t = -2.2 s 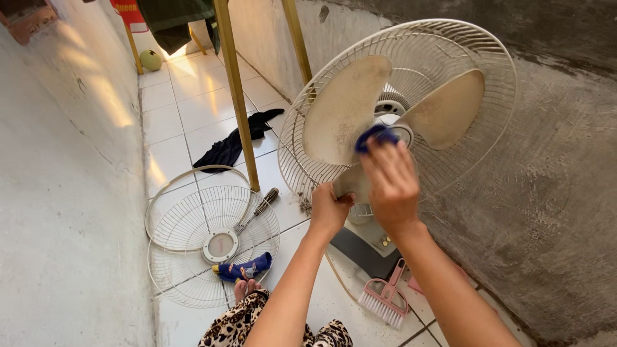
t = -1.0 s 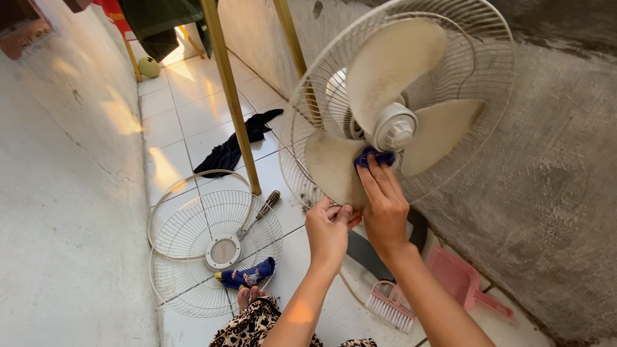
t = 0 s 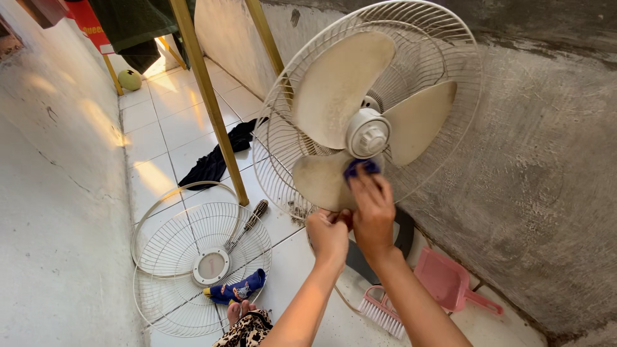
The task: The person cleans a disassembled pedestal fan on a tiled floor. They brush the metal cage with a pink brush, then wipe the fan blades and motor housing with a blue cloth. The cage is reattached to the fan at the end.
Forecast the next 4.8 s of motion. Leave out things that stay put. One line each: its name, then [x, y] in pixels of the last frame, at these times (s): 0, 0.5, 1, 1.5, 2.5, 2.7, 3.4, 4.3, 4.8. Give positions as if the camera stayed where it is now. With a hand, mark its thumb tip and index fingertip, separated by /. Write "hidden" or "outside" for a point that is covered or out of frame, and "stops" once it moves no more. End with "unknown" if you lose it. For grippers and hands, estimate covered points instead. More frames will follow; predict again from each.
white electric fan with beige blades: [367, 135] [368, 135] [374, 136] [357, 141] [368, 139] [366, 141] [363, 139] [355, 138] [369, 137]
blue sock used as a cloth: [362, 170] [359, 189] [367, 177] [349, 195] [391, 210] [374, 192] [293, 171] [307, 174] [381, 199]
left hand: [347, 211]/[349, 204] [341, 206]/[348, 200] [333, 204]/[337, 201] [334, 209]/[336, 205] [333, 206]/[326, 193] [331, 206]/[326, 198] [324, 208]/[321, 206] [321, 208]/[322, 197] [324, 193]/[342, 208]
right hand: [365, 207]/[356, 185] [369, 219]/[354, 199] [366, 205]/[358, 180] [368, 228]/[350, 209] [397, 230]/[380, 217] [389, 226]/[372, 207] [307, 212]/[285, 193] [321, 213]/[300, 188] [388, 236]/[370, 216]

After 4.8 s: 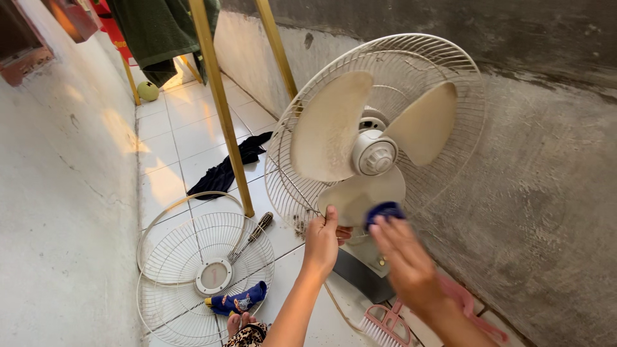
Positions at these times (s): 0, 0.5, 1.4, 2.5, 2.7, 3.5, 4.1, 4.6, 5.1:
blue sock used as a cloth: [385, 213] [397, 211] [433, 249] [377, 183] [445, 173] [385, 180] [445, 156] [410, 152] [422, 191]
left hand: [330, 206]/[347, 222] [331, 208]/[344, 229] [389, 220]/[408, 257] [345, 199]/[345, 187] [349, 195]/[349, 185] stops
right hand: [391, 250]/[373, 228] [394, 242]/[381, 222] [433, 270]/[426, 243] [389, 207]/[381, 193] [435, 205]/[426, 178] [393, 206]/[382, 178] [437, 181]/[442, 148] [400, 190]/[397, 156] [399, 222]/[397, 189]

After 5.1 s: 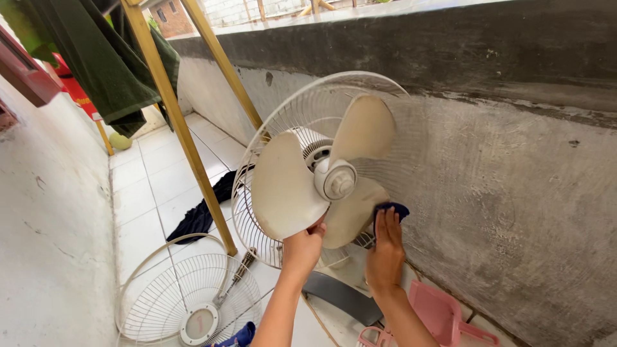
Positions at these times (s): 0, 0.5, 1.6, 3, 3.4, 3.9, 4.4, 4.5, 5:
white electric fan with beige blades: [336, 180] [337, 184] [336, 185] [332, 186] [332, 186] [334, 188] [330, 187] [330, 189] [319, 191]
blue sock used as a cloth: [390, 212] [356, 201] [345, 227] [395, 273] [411, 207] [318, 235] [390, 193] [377, 215] [348, 239]
left hand: [323, 228]/[321, 218] [330, 229]/[328, 216] [326, 229]/[326, 221] [353, 261]/[367, 279] [354, 266]/[338, 252] [308, 255]/[293, 240] [340, 244]/[312, 224] [348, 233]/[306, 210] [358, 209]/[298, 196]
right hand: [374, 245]/[367, 213] [362, 226]/[358, 196] [348, 260]/[344, 225] [397, 289]/[400, 266] [416, 220]/[415, 203] [326, 265]/[314, 242] [392, 208]/[384, 190] [376, 221]/[364, 204] [340, 234]/[334, 219]

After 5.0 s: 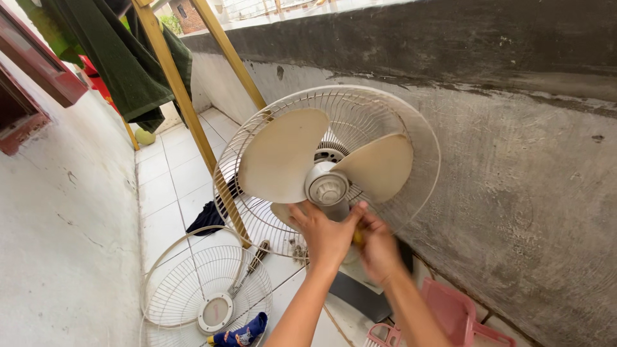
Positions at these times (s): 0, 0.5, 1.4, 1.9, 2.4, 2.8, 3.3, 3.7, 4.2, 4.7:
white electric fan with beige blades: [327, 187] [323, 191] [316, 191] [320, 199] [318, 195] [321, 192] [320, 189] [320, 194] [326, 188] [324, 189]
blue sock used as a cloth: [358, 235] [353, 251] hidden hidden hidden [360, 268] [414, 137] [367, 206] [353, 242] [344, 240]
left hand: [364, 206]/[304, 192] [354, 205]/[312, 191] [349, 204]/[325, 204] [349, 215]/[315, 194] [353, 206]/[337, 206] [356, 203]/[339, 204] [344, 215]/[297, 193] [325, 216]/[290, 192] [348, 205]/[290, 190] [355, 203]/[320, 193]
right hand: [349, 230]/[343, 214] [348, 242]/[340, 226] [355, 202]/[349, 206] [344, 201]/[343, 206] [348, 211]/[339, 222] [361, 235]/[350, 240] [417, 147]/[412, 127] [363, 191]/[355, 185] [356, 209]/[344, 212] [347, 216]/[337, 217]

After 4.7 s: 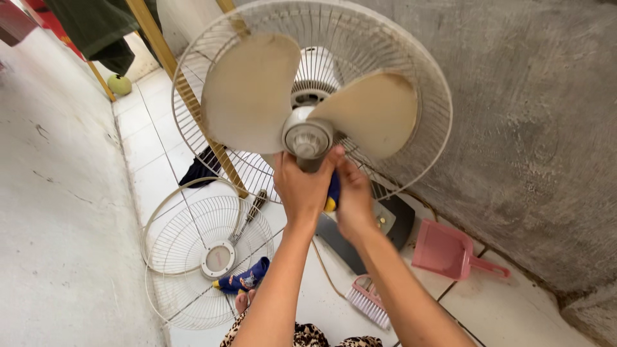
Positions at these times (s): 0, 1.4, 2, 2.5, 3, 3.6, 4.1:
white electric fan with beige blades: [308, 137] [289, 149] [282, 149] [282, 150] [300, 152] [295, 128] [289, 138]
blue sock used as a cloth: [333, 192] [326, 178] [323, 171] [321, 234] [384, 198] [371, 183] hidden
left hand: [343, 151]/[304, 142] [310, 160]/[308, 164] [296, 156]/[303, 161] [314, 160]/[300, 170] [371, 170]/[371, 165] [371, 109]/[374, 109] [364, 126]/[367, 121]
right hand: [335, 166]/[324, 168] [314, 159]/[305, 171] [319, 166]/[307, 177] [333, 212]/[335, 209] [378, 171]/[378, 171] [381, 163]/[382, 167] [321, 230]/[321, 208]

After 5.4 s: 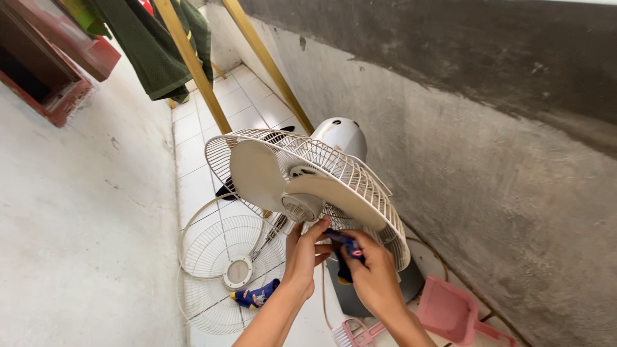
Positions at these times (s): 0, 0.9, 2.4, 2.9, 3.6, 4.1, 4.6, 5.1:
blue sock used as a cloth: [345, 251] [337, 224] [352, 262] [349, 287] [328, 216] [343, 213] [365, 251] hidden
left hand: [328, 224]/[318, 218] [317, 217]/[319, 213] [322, 218]/[329, 226] [345, 249]/[335, 210] [290, 246]/[338, 211] [283, 240]/[321, 209] [305, 244]/[343, 219] [369, 274]/[333, 221]
right hand: [349, 252]/[345, 232] [329, 247]/[329, 220] [358, 265]/[357, 248] [363, 286]/[352, 270] [334, 252]/[324, 223] [336, 242]/[329, 213] [367, 276]/[369, 245] [398, 321]/[395, 322]

